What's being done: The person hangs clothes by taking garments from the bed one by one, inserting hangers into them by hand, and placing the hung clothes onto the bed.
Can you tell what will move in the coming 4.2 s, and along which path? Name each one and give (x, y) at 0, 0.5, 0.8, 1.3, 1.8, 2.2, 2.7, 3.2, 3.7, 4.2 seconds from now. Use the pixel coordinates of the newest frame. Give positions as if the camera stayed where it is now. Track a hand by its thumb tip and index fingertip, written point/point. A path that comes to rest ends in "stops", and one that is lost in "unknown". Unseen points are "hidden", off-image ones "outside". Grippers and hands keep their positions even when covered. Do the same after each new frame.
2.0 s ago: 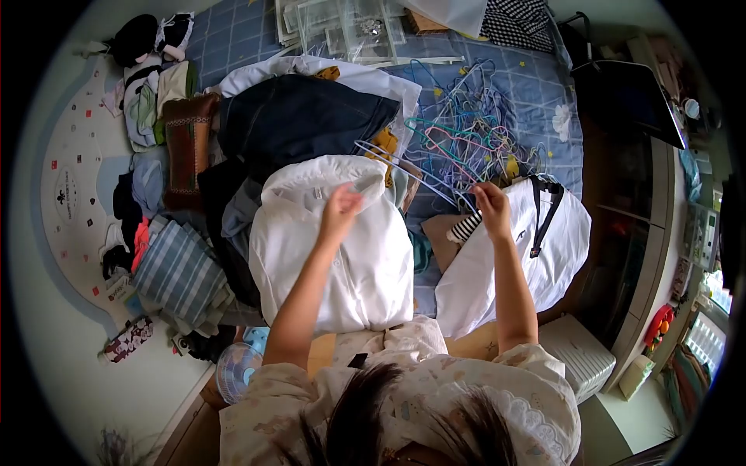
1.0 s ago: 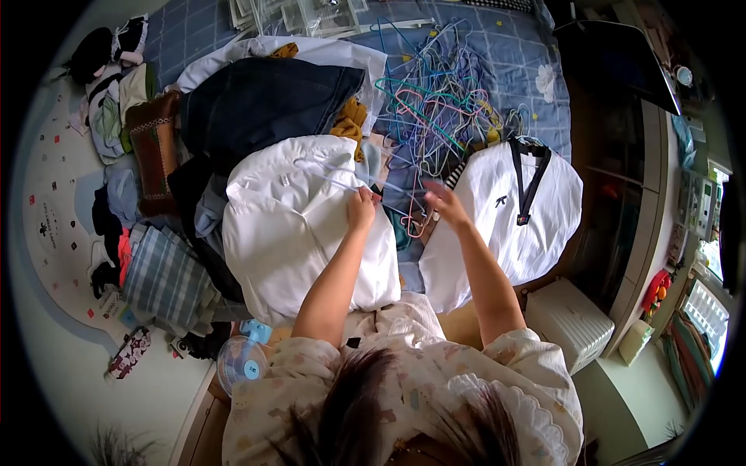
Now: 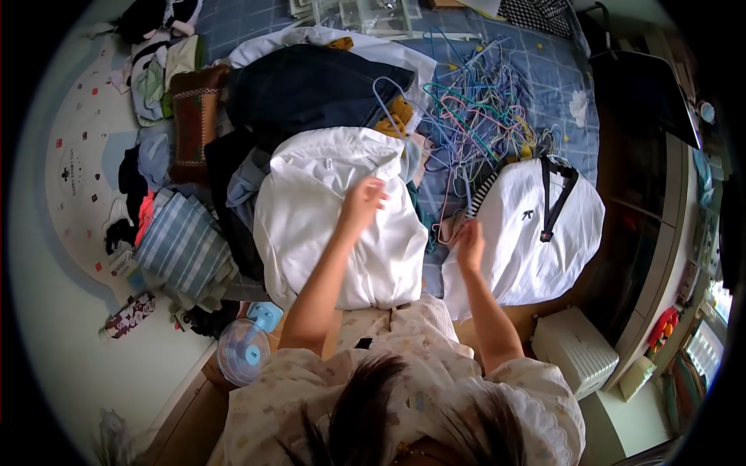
white collared shirt: (332, 221) (350, 223) (341, 241) (324, 324) (300, 410) (290, 424) outside outside outside outside
light blue hanger: (431, 146) (393, 166) (355, 202) (327, 343) outside outside outside outside outside outside
left hand: (382, 187)/(383, 185) (276, 156)/(273, 159) (271, 196)/(268, 199) (272, 377)/(254, 376) outside outside outside outside outside outside
right hand: (468, 225)/(464, 222) (493, 187)/(486, 175) (453, 195)/(436, 181) (401, 299)/(398, 297) outside/(369, 449) (348, 459)/(337, 454) outside outside outside outside

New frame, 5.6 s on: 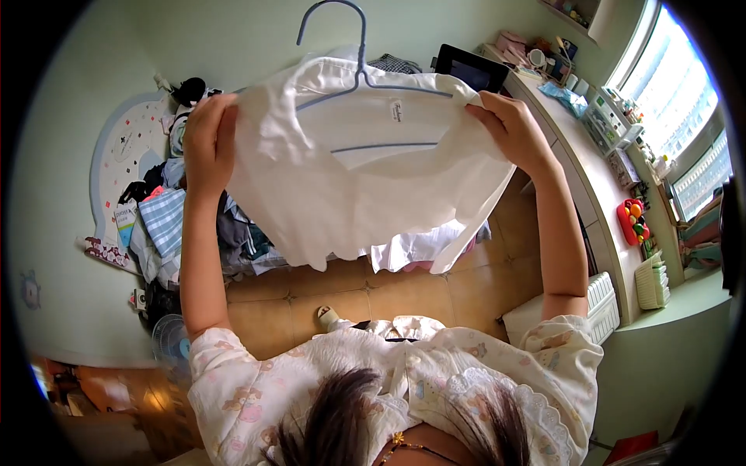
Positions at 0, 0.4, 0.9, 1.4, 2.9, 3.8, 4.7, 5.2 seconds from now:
white collared shirt: (367, 186) (397, 217) (407, 217) (397, 208) (339, 149) (352, 170) (403, 227) (424, 191)
light blue hanger: (364, 107) (388, 139) (382, 126) (418, 109) (330, 61) (338, 87) (458, 193) (431, 145)
left hand: (231, 107)/(235, 96) (318, 158)/(302, 163) (307, 160)/(298, 165) (282, 145)/(278, 141) (259, 80)/(251, 75) (264, 84)/(269, 73) (303, 201)/(300, 194) (364, 134)/(368, 133)
right hand: (471, 109)/(487, 114) (512, 148)/(514, 152) (526, 147)/(519, 130) (534, 147)/(528, 132) (413, 132)/(408, 108) (417, 83)/(418, 79) (508, 185)/(507, 179) (469, 123)/(469, 121)

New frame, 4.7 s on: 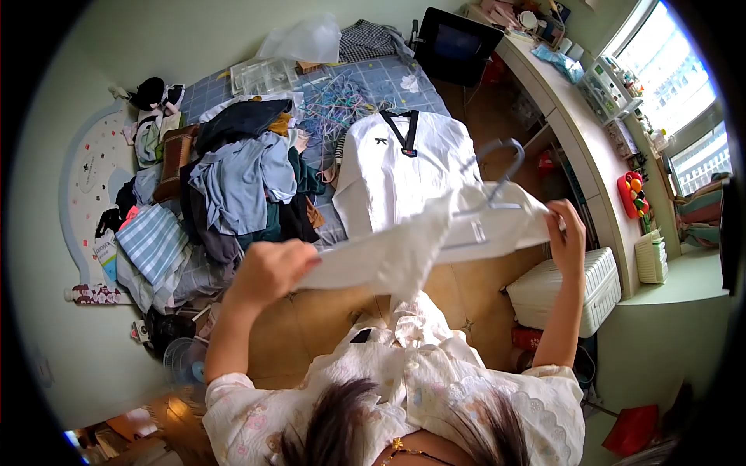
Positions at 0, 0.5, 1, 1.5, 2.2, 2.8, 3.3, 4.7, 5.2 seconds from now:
white collared shirt: (420, 242) (428, 174) (407, 150) stops
light blue hanger: (487, 212) (434, 129) (392, 94) hidden hidden hidden hidden hidden hidden
blue-grey blazer: (242, 184) (242, 184) (242, 184) (242, 184) (240, 182) (256, 208) (261, 196) (171, 70) (158, 111)
left hand: (314, 262)/(309, 255) (359, 128)/(364, 126) (365, 181)/(369, 165) (295, 255)/(292, 240) (214, 197)/(212, 205) (223, 231)/(219, 224) (247, 195)/(243, 197) (116, 64)/(123, 47) (86, 140)/(97, 112)
right hand: (550, 213)/(550, 207) (477, 105)/(477, 103) (427, 153)/(427, 147) (374, 211)/(373, 213) (258, 181)/(264, 186) (301, 200)/(306, 206) (268, 201)/(268, 211) (249, 6)/(248, 1) (203, 55)/(204, 55)

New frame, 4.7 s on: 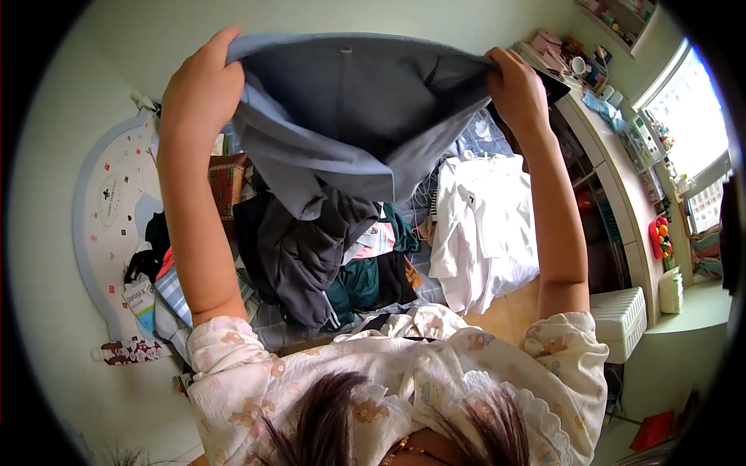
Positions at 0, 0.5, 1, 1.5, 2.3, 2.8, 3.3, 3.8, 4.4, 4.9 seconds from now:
blue-grey blazer: (356, 116) (352, 194) (343, 222) (343, 219) (342, 224) (338, 231) (342, 229) (346, 211) (377, 229) (397, 333)
light blue hanger: hidden hidden hidden hidden (401, 167) (416, 189) (392, 162) (371, 191) (375, 204) (418, 263)
left hand: (226, 64)/(234, 32) (154, 219)/(172, 158) (283, 181)/(272, 167) (320, 224)/(311, 217) (291, 203)/(284, 204) (283, 206)/(277, 207) (280, 197)/(277, 205) (298, 181)/(295, 188) (342, 222)/(331, 206) (356, 315)/(342, 330)
right hand: (494, 71)/(490, 60) (484, 145)/(475, 141) (362, 162)/(369, 162) (422, 178)/(425, 173) (428, 171)/(426, 169) (438, 182)/(436, 179) (396, 172)/(393, 176) (413, 184)/(405, 179) (396, 207)/(390, 202) (413, 288)/(403, 277)

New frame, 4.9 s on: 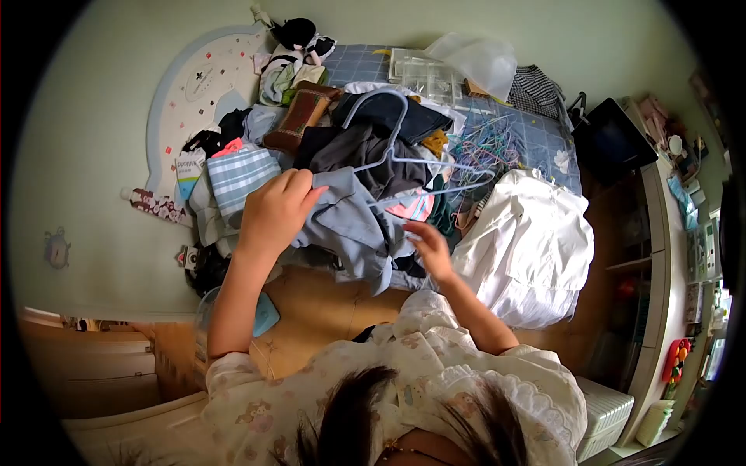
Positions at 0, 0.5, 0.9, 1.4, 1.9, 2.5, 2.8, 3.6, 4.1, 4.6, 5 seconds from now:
blue-grey blazer: (350, 227) (318, 296) (320, 305) (347, 283) (352, 301) (392, 296) (412, 296) (522, 359) (566, 278) (530, 242) (530, 242)
light blue hanger: (396, 172) (318, 206) (296, 201) (319, 127) (402, 122) (450, 129) (471, 129) (578, 341) (583, 245) (541, 191) (541, 191)
left hand: (323, 189)/(302, 190) (225, 297)/(208, 302) (200, 300)/(185, 304) (213, 282)/(205, 285) (174, 258)/(166, 236) (242, 246)/(230, 245) (270, 239)/(262, 236) (462, 340)/(473, 333) (547, 226)/(553, 227) (519, 244)/(524, 219) (466, 259)/(462, 252)
right hand: (411, 241)/(408, 226) (431, 250)/(430, 235) (480, 251)/(468, 226) outside (510, 272)/(502, 246) (554, 282)/(554, 261) (581, 308)/(590, 289) (612, 401)/(615, 396) (635, 261)/(635, 256) (572, 243)/(583, 232) (539, 264)/(537, 266)

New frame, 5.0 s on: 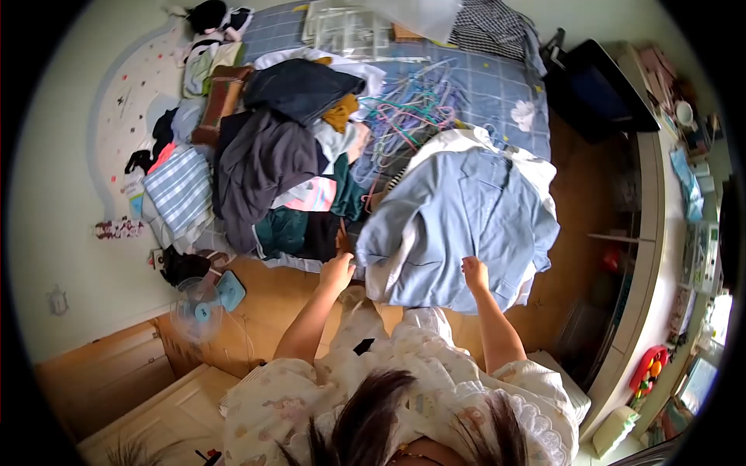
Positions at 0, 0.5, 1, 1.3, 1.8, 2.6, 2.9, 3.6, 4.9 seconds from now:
dark grey hoodie: (266, 169) (263, 168) (250, 163) (245, 172) (277, 180) (263, 181) (263, 178) (224, 174) (171, 316)
left hand: (354, 266)/(350, 257) (264, 197)/(257, 195) (250, 202)/(247, 201) (250, 251)/(249, 247) (252, 212)/(252, 195) (202, 177)/(207, 184) (222, 179)/(222, 182) (166, 170)/(169, 164) (96, 315)/(85, 296)
right hand: (465, 260)/(464, 260) (373, 225)/(373, 225) (270, 163)/(289, 163) (264, 188)/(278, 179) (300, 268)/(304, 253) (263, 135)/(265, 122) (272, 129)/(275, 125) (250, 129)/(251, 115) (155, 439)/(149, 432)

